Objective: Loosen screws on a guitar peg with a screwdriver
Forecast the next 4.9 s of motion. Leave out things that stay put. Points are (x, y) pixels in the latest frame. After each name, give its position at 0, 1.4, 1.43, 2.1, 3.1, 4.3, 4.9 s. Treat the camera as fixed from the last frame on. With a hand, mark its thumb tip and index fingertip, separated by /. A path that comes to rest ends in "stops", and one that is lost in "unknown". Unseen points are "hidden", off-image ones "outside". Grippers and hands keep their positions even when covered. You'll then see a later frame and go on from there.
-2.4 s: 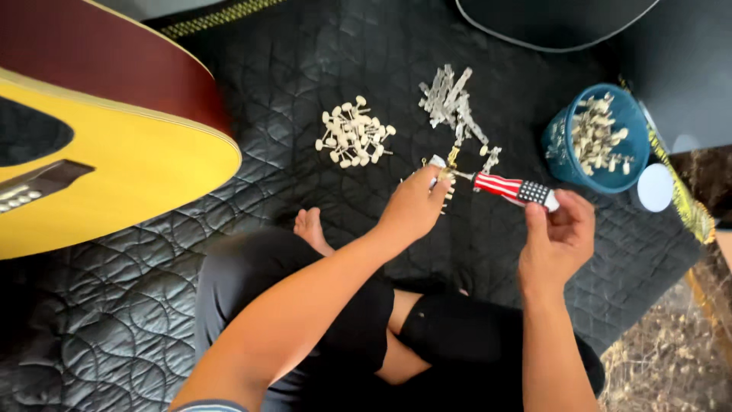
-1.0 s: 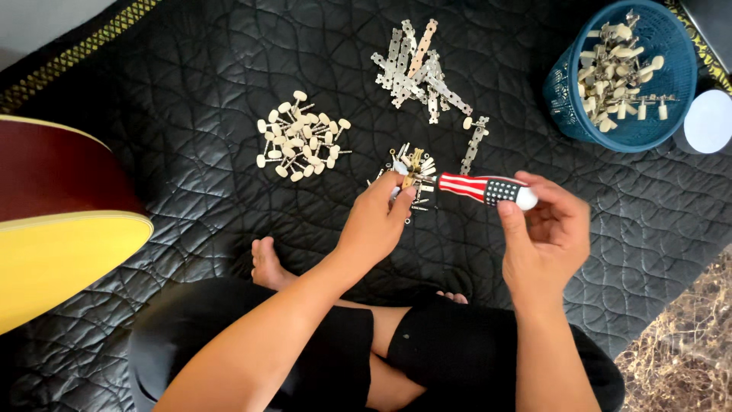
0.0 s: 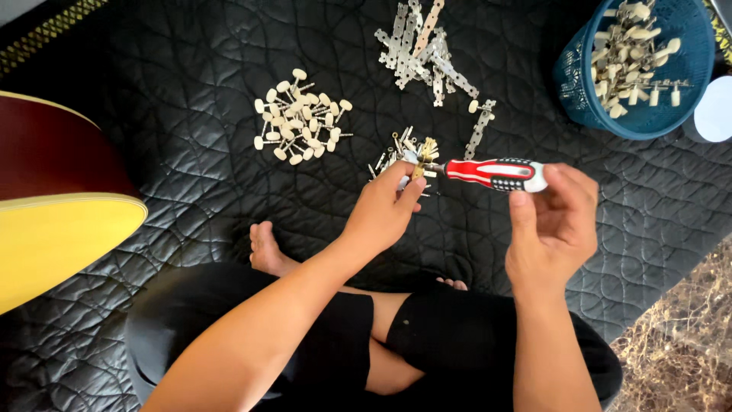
stars-and-stripes screwdriver: (485, 173) (481, 176) (482, 177) (481, 179) (486, 180) (477, 174) (470, 188)
gold guitar tuning peg strip with white knobs: (419, 168) (417, 166) (418, 166) (418, 169) (421, 171) (398, 161) (400, 141)
left hand: (420, 181)/(420, 183) (417, 180)/(421, 179) (417, 179)/(420, 179) (420, 181)/(423, 181) (422, 182)/(424, 185) (401, 174)/(402, 164) (390, 161)/(392, 137)
right hand: (520, 194)/(549, 175) (513, 202)/(553, 182) (514, 199)/(551, 182) (513, 199)/(547, 189) (518, 195)/(543, 186) (493, 184)/(517, 167) (468, 231)/(487, 182)

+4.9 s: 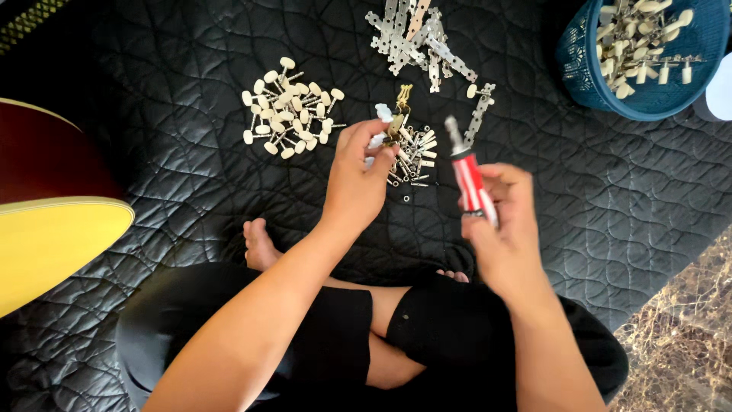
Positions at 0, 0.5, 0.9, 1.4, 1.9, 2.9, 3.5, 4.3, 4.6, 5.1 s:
stars-and-stripes screwdriver: (469, 177) (492, 174) (486, 176) (485, 175) (481, 176) (446, 196) stops
gold guitar tuning peg strip with white knobs: (395, 129) (369, 107) (370, 112) (369, 109) (369, 110) (398, 120) (408, 125) (408, 126) (409, 128) (419, 139)
left hand: (385, 151)/(386, 126) (369, 131)/(365, 104) (365, 127)/(366, 108) (369, 133)/(368, 111) (369, 131)/(370, 109) (392, 139)/(399, 113) (401, 147)/(409, 121) (402, 147)/(410, 121) (401, 145)/(407, 119) (399, 156)/(411, 138)
right hand: (467, 223)/(486, 171) (488, 208)/(504, 166) (486, 209)/(500, 167) (484, 206)/(500, 165) (481, 208)/(494, 166) (454, 225)/(460, 184) (453, 223)/(456, 184) (454, 222)/(459, 184) (445, 225)/(451, 186) (458, 209)/(451, 184)

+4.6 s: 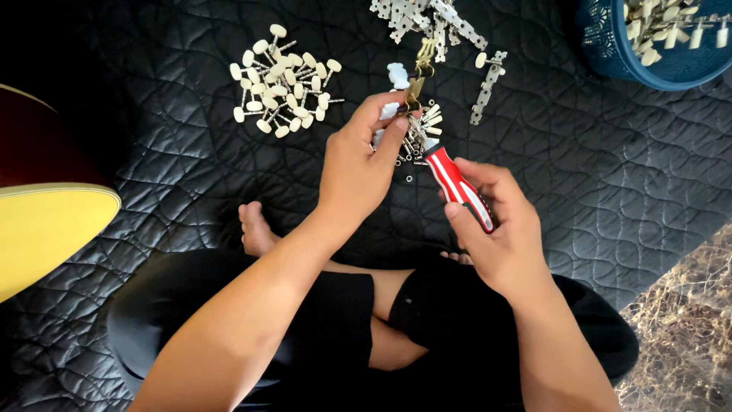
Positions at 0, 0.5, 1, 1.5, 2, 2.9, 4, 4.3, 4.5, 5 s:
stars-and-stripes screwdriver: (452, 180) (450, 180) (434, 189) (443, 177) (434, 176) (425, 174) (480, 144) (478, 146) (477, 144) (477, 153)
gold guitar tuning peg strip with white knobs: (411, 101) (421, 113) (412, 122) (409, 110) (403, 115) (396, 118) (416, 132) stops
left hand: (402, 120)/(409, 91) (400, 133)/(413, 113) (390, 145)/(402, 128) (396, 127)/(407, 105) (389, 133)/(398, 113) (395, 131)/(400, 112) (413, 150)/(421, 134) stops
right hand: (450, 209)/(457, 166) (464, 191)/(457, 163) (432, 202)/(426, 176) (446, 195)/(438, 153) (442, 188)/(432, 156) (426, 194)/(433, 151) (518, 164)/(537, 140) (507, 164)/(527, 148) (516, 165)/(537, 141) (503, 163)/(532, 165)

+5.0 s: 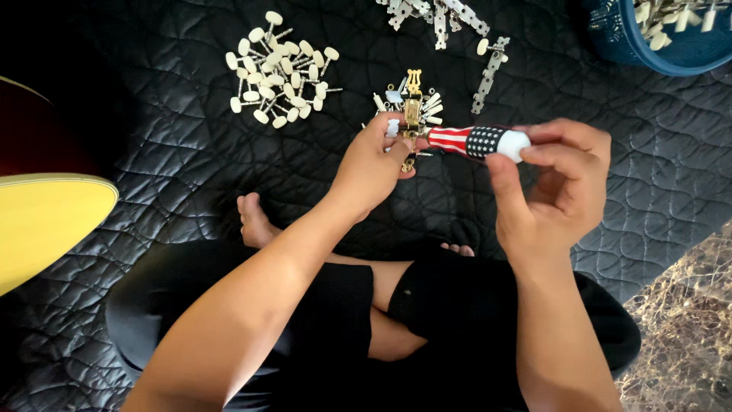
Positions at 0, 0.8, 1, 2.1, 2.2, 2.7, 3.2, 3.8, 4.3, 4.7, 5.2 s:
right hand: (498, 152)/(528, 154) (515, 156)/(531, 132) (512, 152)/(538, 132) (503, 151)/(535, 149) (510, 151)/(560, 132) (509, 154)/(538, 147) (514, 147)/(538, 136) (506, 150)/(533, 142) (513, 149)/(534, 126) (515, 152)/(527, 128) (507, 150)/(530, 139)

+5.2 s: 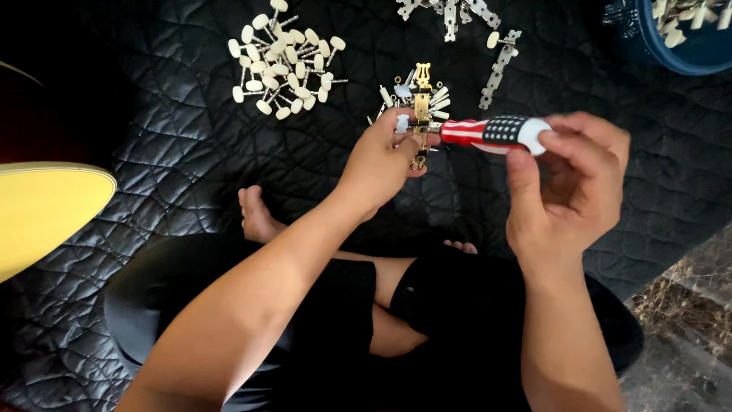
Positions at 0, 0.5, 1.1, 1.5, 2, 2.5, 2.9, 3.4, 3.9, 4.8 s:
right hand: (523, 148)/(547, 137) (529, 149)/(545, 137) (510, 144)/(575, 118) (510, 153)/(543, 115) (528, 150)/(551, 118) (504, 147)/(547, 129) (515, 148)/(566, 142) (518, 147)/(571, 125) (531, 155)/(552, 136) (520, 152)/(550, 145)

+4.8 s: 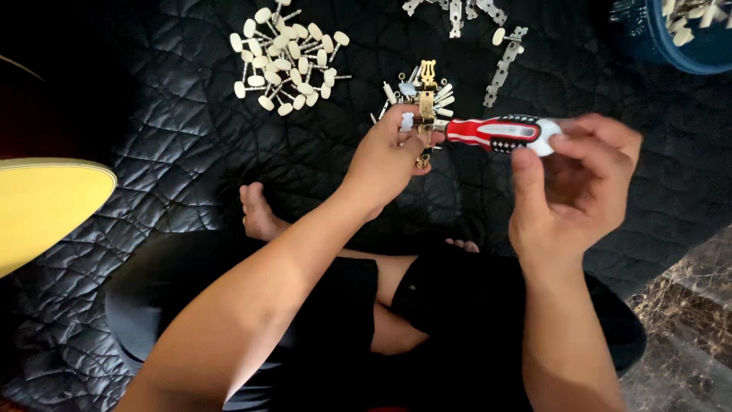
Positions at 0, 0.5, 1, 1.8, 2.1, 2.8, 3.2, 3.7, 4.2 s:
right hand: (528, 151)/(559, 144) (537, 149)/(562, 119) (521, 146)/(557, 140) (518, 149)/(560, 144) (522, 150)/(550, 128) (521, 148)/(547, 136) (520, 147)/(549, 132) (533, 146)/(561, 124) (521, 151)/(568, 123)

